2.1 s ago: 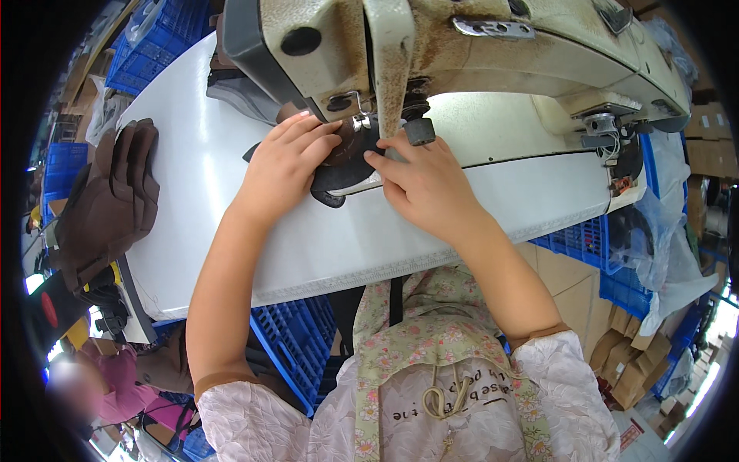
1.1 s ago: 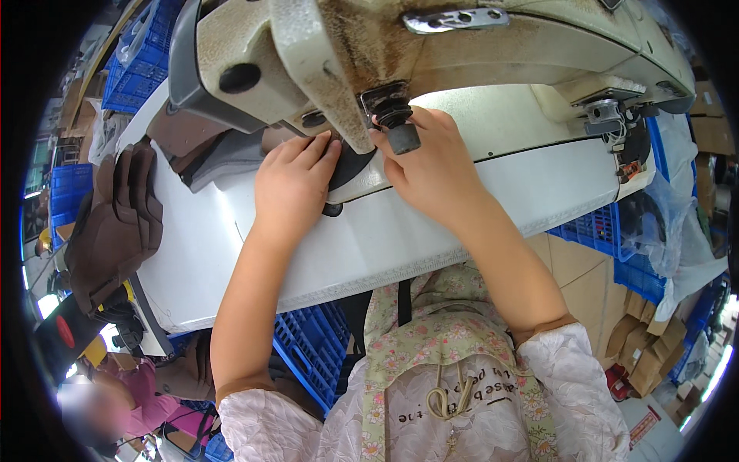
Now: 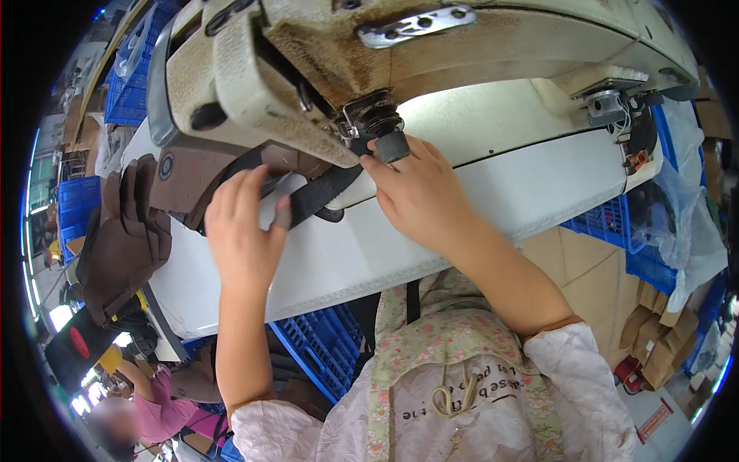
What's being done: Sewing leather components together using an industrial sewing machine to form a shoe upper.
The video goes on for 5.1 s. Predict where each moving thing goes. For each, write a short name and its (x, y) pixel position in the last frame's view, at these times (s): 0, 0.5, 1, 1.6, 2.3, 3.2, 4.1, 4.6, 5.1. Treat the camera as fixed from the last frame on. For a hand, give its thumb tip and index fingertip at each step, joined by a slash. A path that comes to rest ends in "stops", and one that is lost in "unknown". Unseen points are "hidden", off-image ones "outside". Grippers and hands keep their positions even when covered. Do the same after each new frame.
brown leather shoe upper with black lining: (231, 171) (214, 175) (245, 216) (218, 203) (233, 219) (236, 216) stops
left hand: (281, 206)/(273, 169) (241, 198)/(254, 177) (269, 187)/(272, 156) (286, 225)/(328, 175) (310, 241)/(334, 174) (286, 253)/(321, 189) (297, 240)/(326, 190) (291, 244)/(326, 191) (288, 245)/(326, 186)
right hand: (381, 185)/(373, 167) (377, 181)/(364, 166) (378, 181)/(367, 166) (377, 181)/(372, 170) (370, 180)/(374, 166) (372, 184)/(376, 168) (367, 194)/(372, 169) stops

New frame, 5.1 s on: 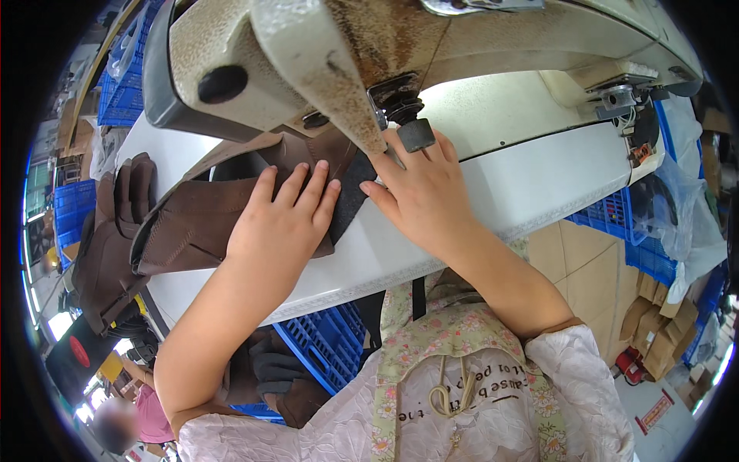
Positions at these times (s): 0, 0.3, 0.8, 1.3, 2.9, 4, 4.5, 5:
brown leather shoe upper with black lining: (234, 208) (239, 209) (249, 215) (267, 227) (274, 233) (282, 232) (293, 221) (293, 211)
left hand: (292, 242)/(331, 179) (299, 238)/(333, 176) (313, 234)/(341, 168) (349, 221)/(353, 163) (328, 271)/(343, 209) (353, 249)/(355, 193) (366, 223)/(361, 178) (371, 204)/(363, 161)
right hand: (373, 188)/(376, 153) (375, 182)/(378, 152) (380, 164)/(379, 137) (387, 146)/(377, 118) (379, 199)/(374, 172) (392, 189)/(382, 166) (397, 172)/(385, 152) (399, 160)/(385, 141)

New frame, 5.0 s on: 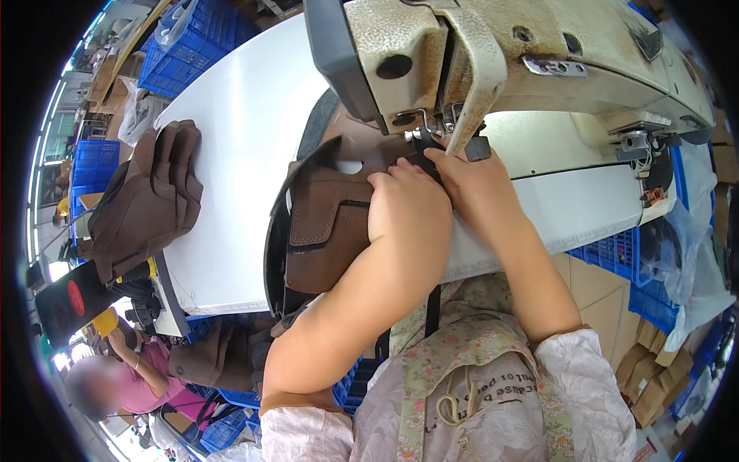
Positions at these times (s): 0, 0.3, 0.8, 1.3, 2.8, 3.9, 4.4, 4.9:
brown leather shoe upper with black lining: (337, 202) (335, 196) (345, 201) (339, 195) (317, 152) (310, 116) (316, 106) (308, 98)
left hand: (410, 209)/(408, 168) (417, 200)/(409, 162) (426, 200)/(422, 169) (423, 202)/(418, 168) (409, 194)/(411, 162) (392, 171)/(392, 146) (391, 161)/(389, 139) (392, 164)/(390, 137)
right hand: (442, 173)/(433, 154) (448, 171)/(430, 148) (467, 164)/(453, 160) (464, 161)/(453, 157) (466, 136)/(449, 134) (446, 141)/(442, 134) (436, 137)/(438, 134) (445, 142)/(419, 134)

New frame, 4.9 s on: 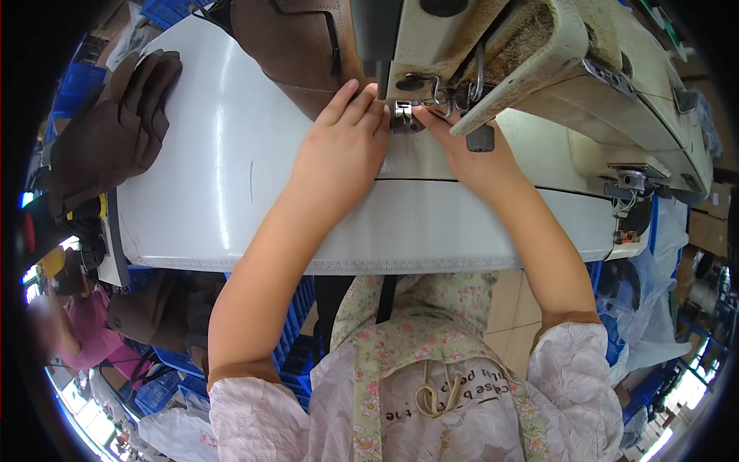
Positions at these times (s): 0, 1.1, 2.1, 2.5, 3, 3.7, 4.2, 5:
brown leather shoe upper with black lining: (306, 49) (297, 47) (287, 40) (287, 39) (282, 38) (272, 43) (269, 42) (256, 42)
dark gray sewing machine handwheel: hidden hidden hidden hidden hidden (711, 201) (711, 201) (681, 157)
left hand: (376, 138)/(381, 109) (377, 136)/(379, 114) (379, 132)/(378, 115) (377, 133)/(377, 114) (372, 140)/(376, 116) (358, 135)/(378, 102) (356, 135)/(375, 104) (347, 132)/(364, 102)
right hand: (436, 129)/(411, 114) (438, 133)/(424, 120) (444, 135)/(447, 140) (442, 134)/(428, 119) (437, 134)/(440, 139) (427, 128)/(422, 117) (431, 127)/(425, 118) (686, 181)/(682, 177)

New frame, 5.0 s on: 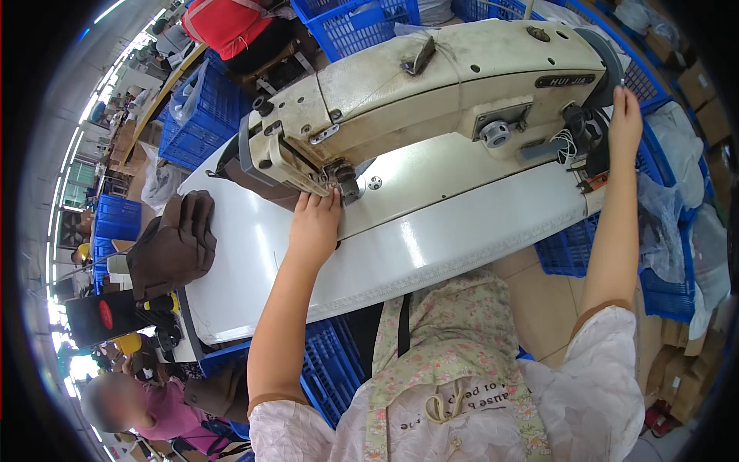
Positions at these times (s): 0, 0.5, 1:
left hand: (328, 216)/(332, 193) (324, 216)/(333, 190) (304, 208)/(320, 181)
right hand: (615, 83)/(616, 83) (614, 83)/(613, 92) (610, 191)/(604, 178)

